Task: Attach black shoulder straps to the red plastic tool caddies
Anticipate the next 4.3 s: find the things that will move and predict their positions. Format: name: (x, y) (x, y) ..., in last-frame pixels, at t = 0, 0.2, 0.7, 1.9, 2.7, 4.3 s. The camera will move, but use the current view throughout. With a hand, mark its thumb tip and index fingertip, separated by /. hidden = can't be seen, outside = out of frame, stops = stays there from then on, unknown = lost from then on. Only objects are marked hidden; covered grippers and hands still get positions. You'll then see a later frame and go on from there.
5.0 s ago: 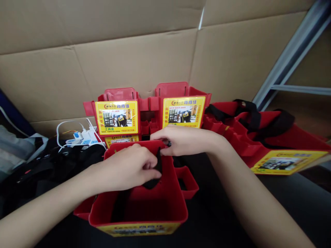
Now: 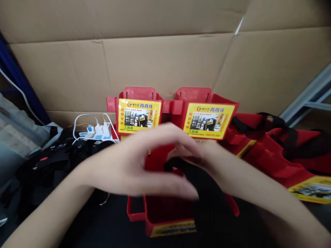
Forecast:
red plastic tool caddy: (173, 200) (173, 200) (164, 193) (173, 191) (181, 203) (195, 210)
black shoulder strap: (204, 189) (209, 177) (183, 186) (173, 184) (176, 200) (165, 231)
left hand: (193, 175)/(194, 159) (157, 152)/(164, 125) (154, 150)/(186, 130) (147, 144)/(144, 148) (153, 160)/(159, 165) (149, 164)/(159, 166)
right hand: (183, 161)/(174, 167) (203, 146)/(186, 149) (194, 170)/(185, 179) (162, 160)/(161, 163) (166, 170)/(166, 169) (179, 156)/(170, 159)

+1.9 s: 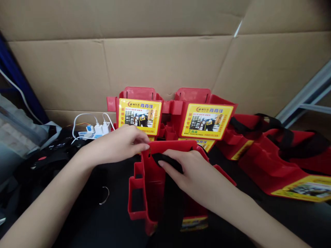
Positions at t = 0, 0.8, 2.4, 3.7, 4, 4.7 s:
red plastic tool caddy: (173, 189) (182, 202) (195, 208) (195, 215) (193, 215) (188, 205)
black shoulder strap: (173, 183) (177, 198) (165, 229) (172, 177) (158, 167) (152, 127)
left hand: (148, 144)/(144, 148) (153, 159)/(160, 164) (149, 163)/(159, 165) (142, 161)/(148, 167) (128, 150)/(134, 154) (148, 125)/(138, 131)
right hand: (162, 159)/(161, 162) (166, 169)/(166, 168) (179, 155)/(170, 158) (177, 156)/(168, 165) (179, 167)/(164, 160) (165, 138)/(151, 123)

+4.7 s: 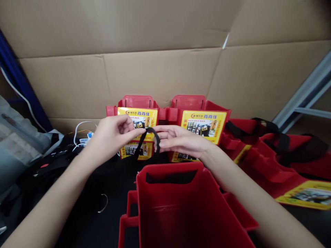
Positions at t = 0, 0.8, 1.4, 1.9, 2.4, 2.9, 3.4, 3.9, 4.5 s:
red plastic tool caddy: (181, 210) (151, 204) (151, 209) stops
black shoulder strap: (147, 134) (218, 121) (140, 136) (129, 126) (164, 151) (168, 141) (156, 149) (156, 151) (155, 152)
left hand: (143, 132)/(135, 138) (144, 172)/(127, 172) (148, 123)/(155, 122) (133, 127)/(129, 143) (162, 156)/(170, 155) (160, 143)/(167, 136) (160, 149)/(154, 141) (160, 145)/(156, 145) (154, 145)/(153, 147)
right hand: (159, 145)/(147, 130) (278, 80)/(286, 67) (164, 154)/(153, 153) (167, 168)/(166, 165) (167, 146)/(169, 148) (174, 132)/(169, 132) (160, 143)/(158, 139) (158, 142)/(163, 141) (158, 146)/(160, 147)

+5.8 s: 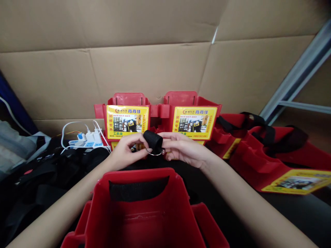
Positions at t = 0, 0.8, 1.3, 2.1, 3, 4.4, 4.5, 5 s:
black shoulder strap: (153, 143) (146, 133) (154, 135) (157, 149) (149, 141) (147, 151) (147, 151) (152, 146)
left hand: (149, 150)/(147, 150) (145, 139)/(136, 137) (146, 143)/(139, 142) (145, 147)/(148, 152) (148, 145)/(139, 142) (148, 146)/(144, 141) (147, 145)/(143, 140) (146, 145)/(142, 143)
right hand: (158, 145)/(154, 139) (156, 142)/(151, 138) (168, 130)/(163, 128) (154, 147)/(155, 149) (159, 147)/(152, 140) (150, 160)/(155, 143) (150, 156)/(158, 142) (162, 144)/(157, 137)

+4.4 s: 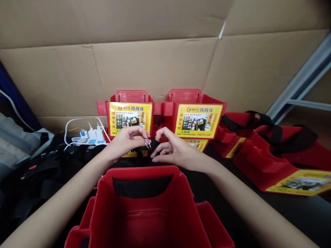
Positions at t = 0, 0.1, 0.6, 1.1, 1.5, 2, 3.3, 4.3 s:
black shoulder strap: (150, 148) (151, 148) (156, 143) (159, 136) (152, 144) (152, 153) (160, 144) (157, 150)
left hand: (151, 143)/(147, 139) (151, 142)/(146, 138) (149, 143)/(145, 141) (153, 147)/(155, 144) (152, 149)/(153, 144) (154, 147)/(154, 144) (146, 139)/(146, 140) (148, 143)/(148, 139)
right hand: (154, 157)/(158, 141) (153, 153)/(161, 139) (166, 142)/(161, 135) (169, 142)/(167, 145) (155, 146)/(156, 152) (153, 152)/(152, 143) (149, 154)/(148, 132) (156, 156)/(155, 143)

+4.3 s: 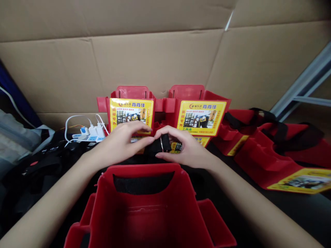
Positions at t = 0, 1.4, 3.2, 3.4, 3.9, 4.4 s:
red plastic tool caddy: (147, 207) (147, 207) (153, 217) (164, 196) (168, 196) (168, 196)
black shoulder strap: (158, 147) (158, 144) (172, 195) (159, 157) (163, 164) (155, 170)
left hand: (149, 140)/(149, 136) (157, 149)/(154, 152) (152, 166)/(156, 166) (146, 182)/(146, 187) (141, 145)/(145, 138) (147, 140)/(149, 142)
right hand: (157, 153)/(156, 140) (158, 151)/(159, 149) (170, 159)/(174, 160) (176, 150)/(181, 150) (174, 142)/(161, 142) (179, 178)/(158, 191)

